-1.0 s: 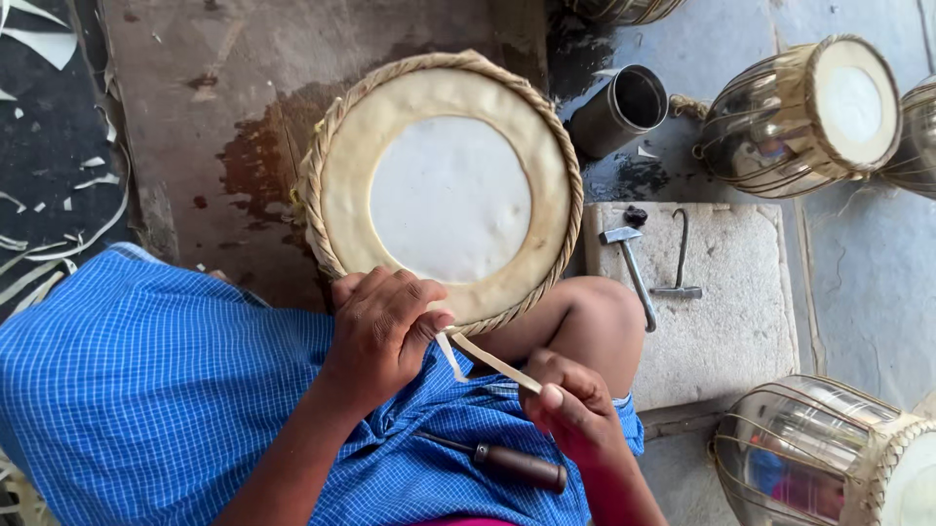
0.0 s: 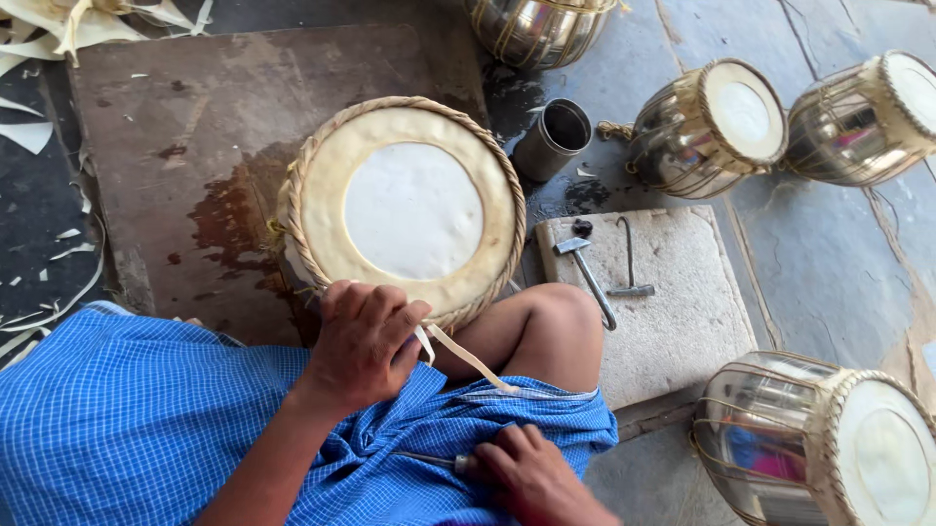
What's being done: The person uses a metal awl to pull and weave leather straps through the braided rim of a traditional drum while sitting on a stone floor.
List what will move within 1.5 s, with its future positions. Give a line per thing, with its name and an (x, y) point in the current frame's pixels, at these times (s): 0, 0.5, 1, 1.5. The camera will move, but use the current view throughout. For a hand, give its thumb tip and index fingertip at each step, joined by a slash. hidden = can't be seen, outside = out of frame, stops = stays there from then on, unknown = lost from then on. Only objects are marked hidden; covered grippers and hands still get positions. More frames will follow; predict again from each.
large metal drum with braided rim: (405, 216) (352, 206) (352, 193) (349, 188)
metal awl with dark wooden handle: (471, 465) (498, 404) (458, 265) (474, 243)
pale leather strap: (468, 358) (370, 194) (348, 84) (423, 74)
left hand: (410, 334)/(422, 306) (363, 177)/(340, 183) (381, 148)/(355, 169) (405, 160)/(386, 173)
right hand: (486, 490)/(477, 453) (509, 434)/(490, 389) (476, 308)/(478, 254) (496, 299)/(489, 242)

